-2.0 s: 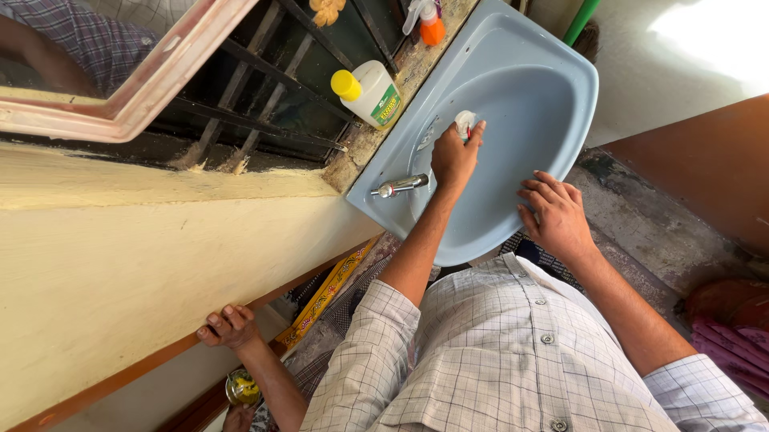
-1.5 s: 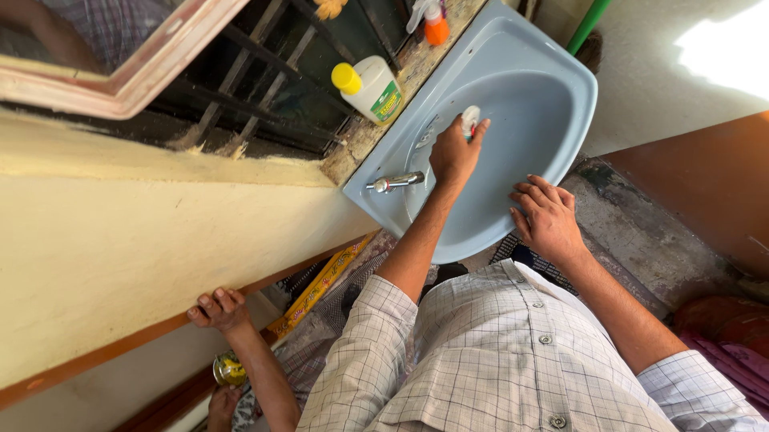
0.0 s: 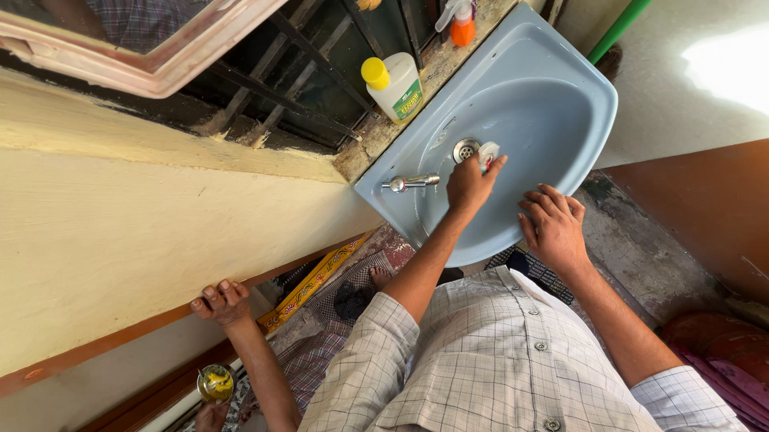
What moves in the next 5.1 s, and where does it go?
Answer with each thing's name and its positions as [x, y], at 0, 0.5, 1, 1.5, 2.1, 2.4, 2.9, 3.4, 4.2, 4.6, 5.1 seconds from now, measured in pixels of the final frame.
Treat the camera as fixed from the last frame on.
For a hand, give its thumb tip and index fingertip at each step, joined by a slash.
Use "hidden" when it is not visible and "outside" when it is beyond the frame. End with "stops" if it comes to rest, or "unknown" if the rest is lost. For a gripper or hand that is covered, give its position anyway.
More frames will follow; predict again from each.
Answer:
blue spray bottle with white trigger: [487, 157] [517, 151] [534, 175] [530, 163] [529, 145] [549, 142] [576, 136] [586, 119] [535, 18] outside outside
left hand: [505, 159]/[491, 172] [540, 153]/[522, 169] [557, 185]/[538, 175] [529, 155]/[528, 169] [507, 157]/[520, 136] [543, 148]/[534, 136] [558, 147]/[550, 129] [563, 163]/[551, 146] [518, 125]/[501, 100] [498, 155]/[491, 139] [494, 161]/[487, 144]
right hand: [522, 216]/[522, 203] [761, 207]/outside outside [560, 190]/[569, 161] [512, 140]/[508, 142] [542, 128]/[540, 141] [551, 122]/[560, 144] [560, 104]/[566, 121] [526, 35]/[538, 7] [490, 5]/outside [487, 19]/outside

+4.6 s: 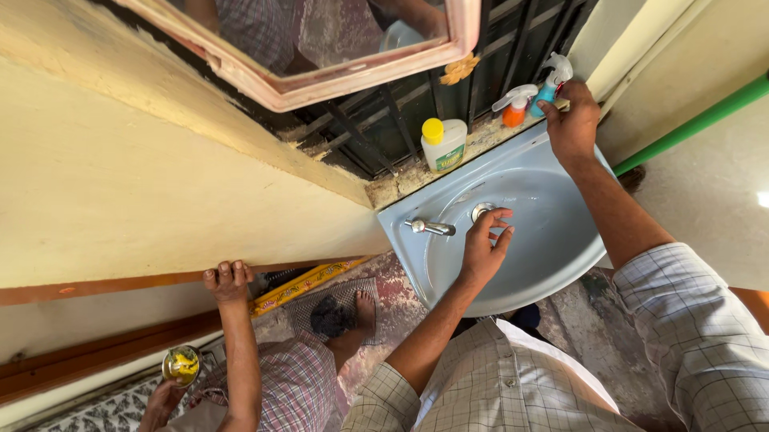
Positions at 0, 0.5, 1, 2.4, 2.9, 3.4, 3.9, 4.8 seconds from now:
brown door with metal latch: [755, 302] [755, 302] [755, 302] outside outside outside outside outside
left hand: [511, 230]/[508, 214] [505, 234]/[504, 217] [560, 229]/[560, 213] outside [714, 382]/[704, 350] outside outside outside
right hand: [541, 103]/[558, 93] [535, 113]/[552, 96] [645, 251]/[651, 254] outside [729, 419]/[722, 417] outside outside outside

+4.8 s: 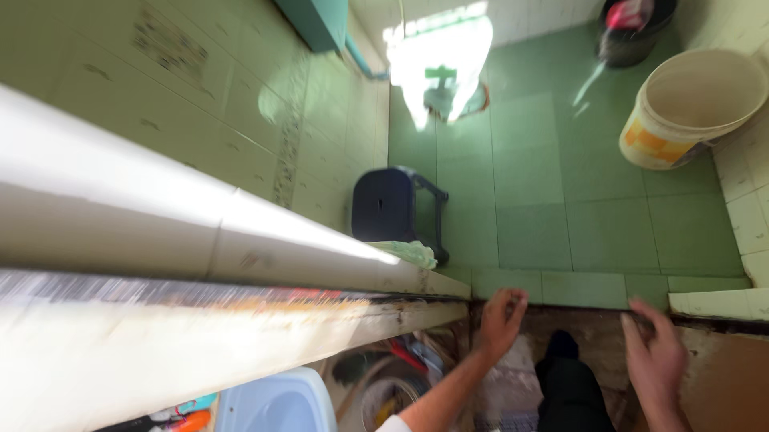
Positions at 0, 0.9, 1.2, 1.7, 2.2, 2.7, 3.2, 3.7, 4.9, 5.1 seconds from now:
left hand: [523, 302]/[523, 299] [505, 59]/[497, 57] outside outside outside outside outside outside outside outside
right hand: [626, 323]/[633, 309] [570, 20]/[572, 4] outside outside outside outside outside outside outside outside

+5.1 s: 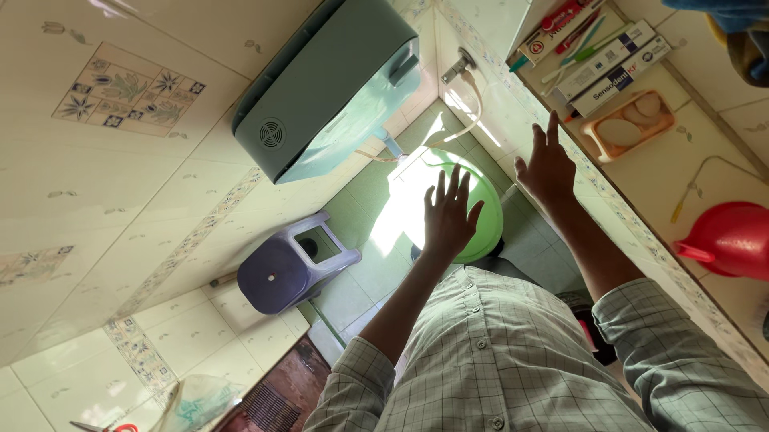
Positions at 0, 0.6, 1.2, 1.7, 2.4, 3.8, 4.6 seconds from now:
teal toothbrush: [529, 54] [529, 54] [529, 54] [529, 54] [529, 54] [525, 60] [431, 228]
left hand: [481, 204]/[464, 174] [481, 206]/[465, 175] [462, 210]/[443, 181] [470, 208]/[451, 180] [464, 209]/[445, 180] [433, 234]/[413, 209] [432, 193]/[434, 168]
right hand: [519, 163]/[538, 129] [520, 162]/[543, 127] [496, 120]/[511, 75] [499, 123]/[517, 78] [496, 122]/[514, 77] [520, 83]/[525, 81] [448, 288]/[445, 277]

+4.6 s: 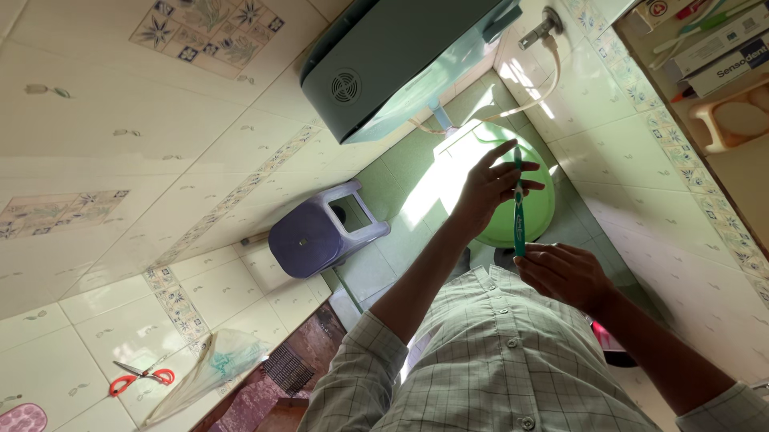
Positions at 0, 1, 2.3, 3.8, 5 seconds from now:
teal toothbrush: [519, 206] [361, 270] [421, 251] [642, 31] [644, 26]
left hand: [514, 169]/[516, 141] [338, 263]/[340, 250] [403, 237]/[391, 215] [500, 210]/[503, 201] [521, 218]/[521, 210]
right hand: [516, 272]/[517, 261] [397, 274]/[392, 267] [435, 261]/[434, 255] [612, 48]/[625, 46] [663, 94]/[673, 92]

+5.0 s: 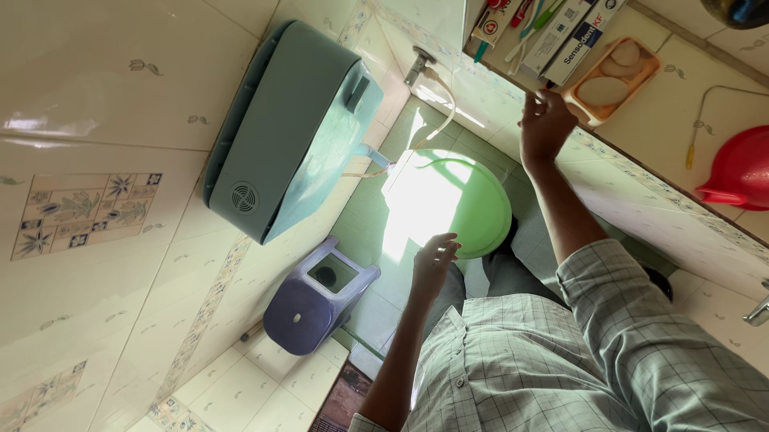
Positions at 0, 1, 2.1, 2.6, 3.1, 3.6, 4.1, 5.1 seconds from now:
white and green toothbrush: [541, 20] [526, 59] [410, 264] [405, 278] [380, 307] [362, 337] [421, 357] [369, 421]
left hand: [455, 245]/[455, 235] [444, 250]/[444, 242] [415, 277]/[416, 268] [408, 285]/[409, 279] [381, 309]/[397, 303] [364, 368]/[364, 347] [418, 395]/[416, 372] outside
right hand: [528, 94]/[535, 89] [534, 47]/[542, 50] [411, 244]/[406, 232] [419, 237]/[413, 229] [387, 275]/[379, 262] [373, 289]/[364, 285] [434, 312]/[425, 301] [383, 386]/[382, 384]

